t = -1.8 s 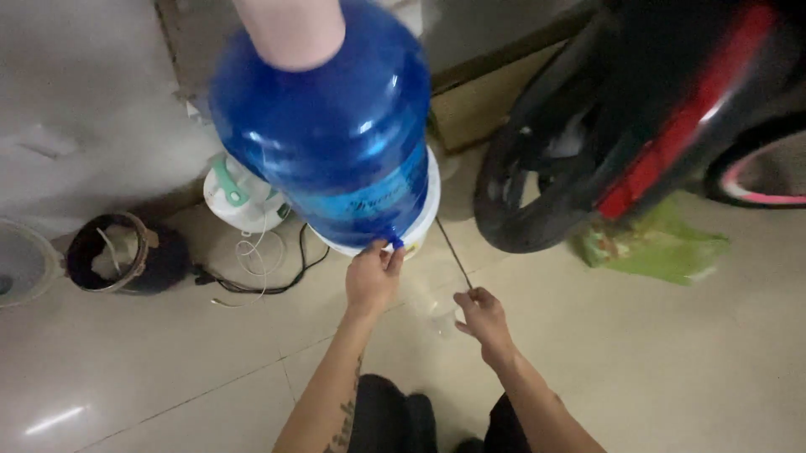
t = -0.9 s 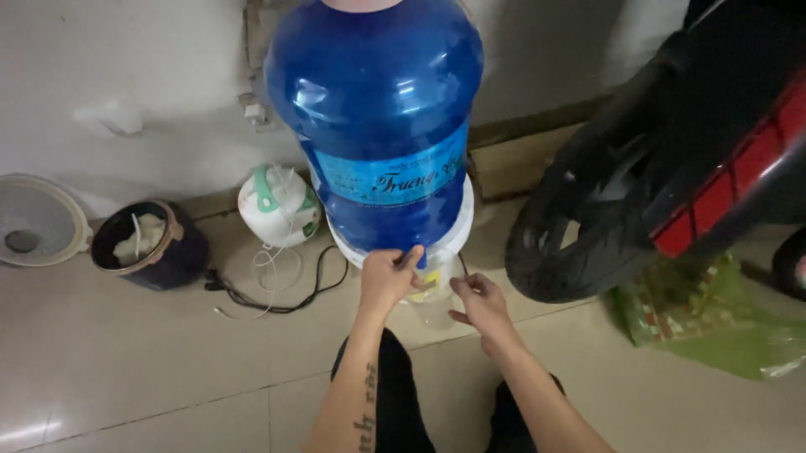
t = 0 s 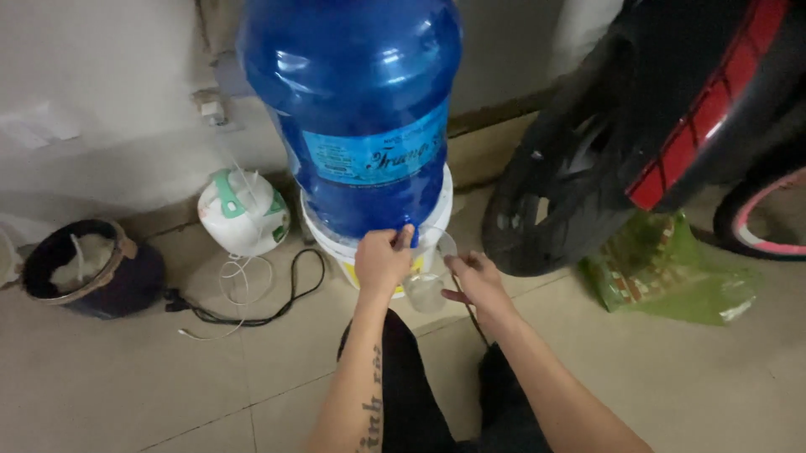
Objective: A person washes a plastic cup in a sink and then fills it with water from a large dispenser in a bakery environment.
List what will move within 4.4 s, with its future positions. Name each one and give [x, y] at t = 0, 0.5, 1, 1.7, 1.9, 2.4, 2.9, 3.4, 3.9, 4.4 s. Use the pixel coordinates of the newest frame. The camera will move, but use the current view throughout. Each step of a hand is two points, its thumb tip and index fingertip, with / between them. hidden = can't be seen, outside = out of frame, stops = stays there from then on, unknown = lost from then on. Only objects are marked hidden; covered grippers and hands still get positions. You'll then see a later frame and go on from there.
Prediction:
right hand: [441, 255]/[466, 256] [444, 254]/[459, 255] [443, 258]/[449, 260] [440, 258]/[441, 263] [440, 258]/[442, 262] [440, 260]/[446, 261] [442, 260]/[461, 258] stops

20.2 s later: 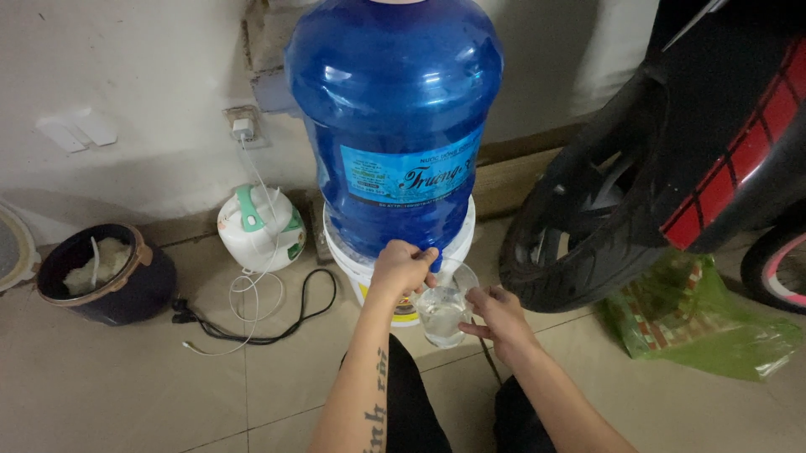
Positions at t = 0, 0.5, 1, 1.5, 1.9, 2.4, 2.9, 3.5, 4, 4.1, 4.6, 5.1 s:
right hand: [461, 293]/[485, 291] [462, 292]/[485, 291] [458, 292]/[483, 290] [460, 290]/[484, 291] [457, 295]/[482, 294] [462, 296]/[483, 296] [457, 291]/[483, 290] [459, 291]/[483, 292] [458, 294]/[480, 292] [456, 292]/[481, 291] [457, 295]/[482, 294] [461, 301]/[464, 299]

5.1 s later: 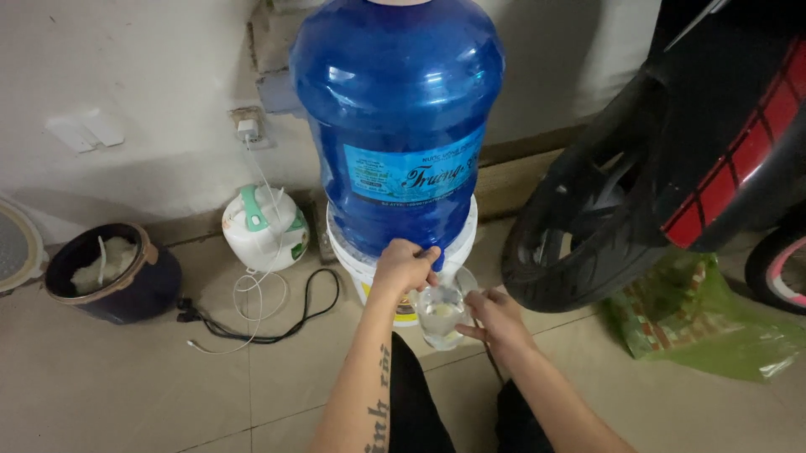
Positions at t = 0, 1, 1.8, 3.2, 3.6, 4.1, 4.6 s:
left hand: [437, 250]/[437, 276] [438, 250]/[438, 276] [438, 251]/[437, 274] [438, 250]/[438, 274] [437, 250]/[437, 274] [438, 253]/[436, 276] [370, 289]/[372, 293]
right hand: [462, 300]/[465, 298] [460, 294]/[481, 294] [461, 293]/[484, 291] [462, 294]/[483, 293] [460, 295]/[484, 293] [460, 296]/[483, 292] [462, 305]/[482, 302]

